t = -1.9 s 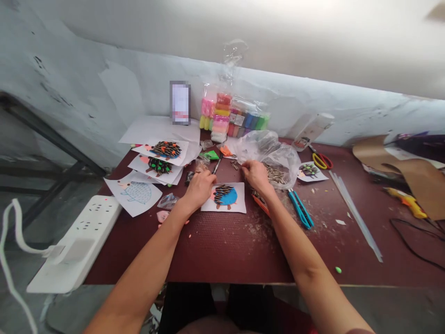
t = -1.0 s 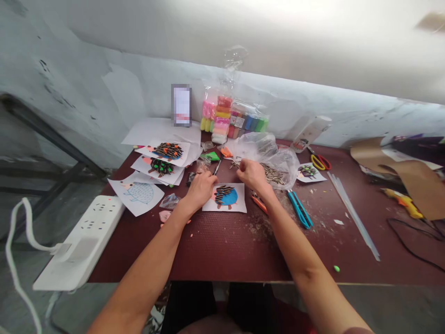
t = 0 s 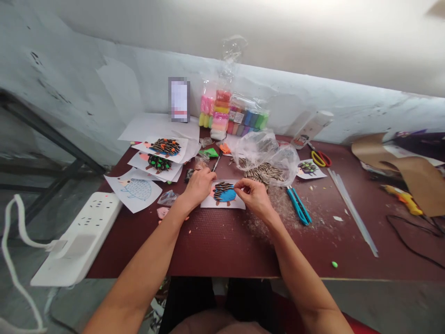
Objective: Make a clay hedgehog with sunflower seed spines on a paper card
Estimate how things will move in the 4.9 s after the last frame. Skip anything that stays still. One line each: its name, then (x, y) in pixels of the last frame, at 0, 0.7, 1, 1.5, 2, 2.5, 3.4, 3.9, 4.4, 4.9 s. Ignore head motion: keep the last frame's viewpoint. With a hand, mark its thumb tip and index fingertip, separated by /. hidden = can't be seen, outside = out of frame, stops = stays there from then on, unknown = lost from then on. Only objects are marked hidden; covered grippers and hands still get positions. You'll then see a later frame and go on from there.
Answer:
striped sunflower seed: (233, 188) (227, 190) (225, 191) (224, 191) (224, 191) hidden hidden hidden hidden hidden
right hand: (236, 189)/(233, 191) (231, 191)/(228, 194) (229, 191)/(226, 194) (228, 191)/(224, 194) (228, 191)/(224, 194) (247, 180)/(243, 181) (248, 171)/(247, 172) (241, 183)/(239, 184) (239, 186)/(236, 187) (238, 186)/(234, 187)

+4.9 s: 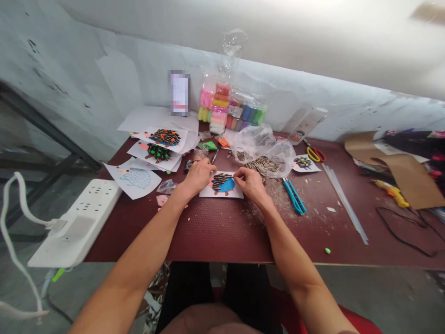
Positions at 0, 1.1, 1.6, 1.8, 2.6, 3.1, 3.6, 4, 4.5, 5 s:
striped sunflower seed: hidden hidden hidden hidden (240, 175) (233, 178) (231, 177) stops
right hand: (236, 178)/(232, 179) (239, 175)/(236, 174) (249, 170)/(247, 171) (250, 168)/(248, 169) (243, 175)/(242, 178) (238, 180)/(236, 181) (235, 177)/(233, 179) stops

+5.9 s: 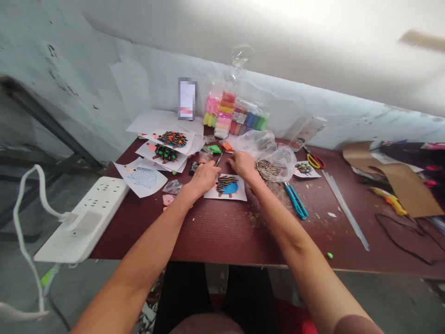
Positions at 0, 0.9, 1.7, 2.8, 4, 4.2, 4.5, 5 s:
striped sunflower seed: hidden (246, 166) (236, 183) (233, 181) hidden hidden hidden hidden
right hand: (229, 159)/(231, 159) (248, 168)/(243, 166) (240, 183)/(237, 185) (236, 182)/(234, 184) (253, 173)/(251, 172) (250, 171)/(249, 171) (252, 170)/(251, 171) (245, 183)/(240, 182)

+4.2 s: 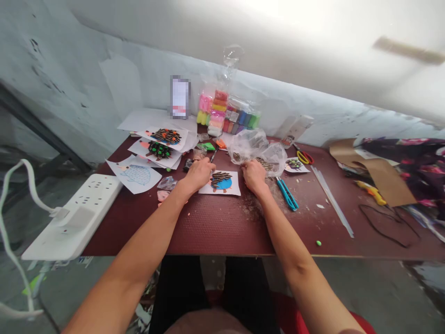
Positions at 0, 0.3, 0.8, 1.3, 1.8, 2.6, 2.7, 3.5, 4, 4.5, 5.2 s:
striped sunflower seed: hidden hidden hidden hidden hidden hidden hidden hidden hidden (248, 162) (238, 182)
right hand: (244, 166)/(242, 167) (245, 166)/(245, 167) (239, 178)/(234, 178) (237, 179)/(234, 180) (236, 179)/(232, 179) (235, 179)/(233, 179) (236, 179)/(233, 177) (253, 170)/(249, 171) (244, 165)/(245, 167) (251, 168)/(245, 165) (243, 182)/(239, 182)

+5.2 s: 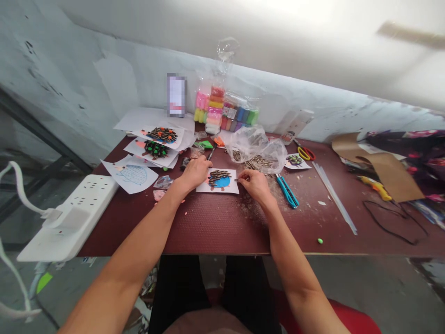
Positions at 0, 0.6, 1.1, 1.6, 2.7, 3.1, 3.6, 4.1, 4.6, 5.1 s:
striped sunflower seed: hidden hidden hidden hidden hidden hidden hidden (244, 179) (227, 178) (225, 177)
right hand: (241, 180)/(238, 180) (239, 178)/(237, 180) (239, 176)/(234, 176) (235, 178)/(231, 179) (232, 178)/(230, 180) (235, 175)/(233, 175) (248, 167)/(246, 168) (245, 168)/(243, 171) (230, 178)/(227, 179) (227, 178)/(225, 179)

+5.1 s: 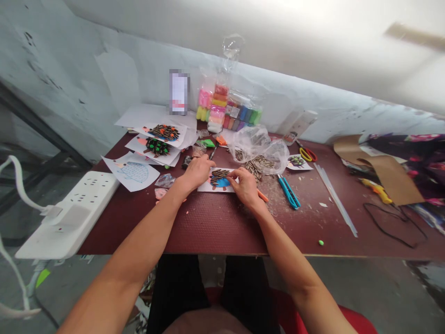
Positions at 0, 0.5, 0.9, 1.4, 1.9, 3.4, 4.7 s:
striped sunflower seed: hidden hidden hidden hidden (245, 177) (234, 176) (230, 180)
right hand: (229, 177)/(226, 179) (229, 177)/(226, 180) (228, 177)/(226, 181) (236, 173)/(233, 175) (249, 172)/(247, 171) (238, 176)/(235, 178) (232, 177)/(229, 183)

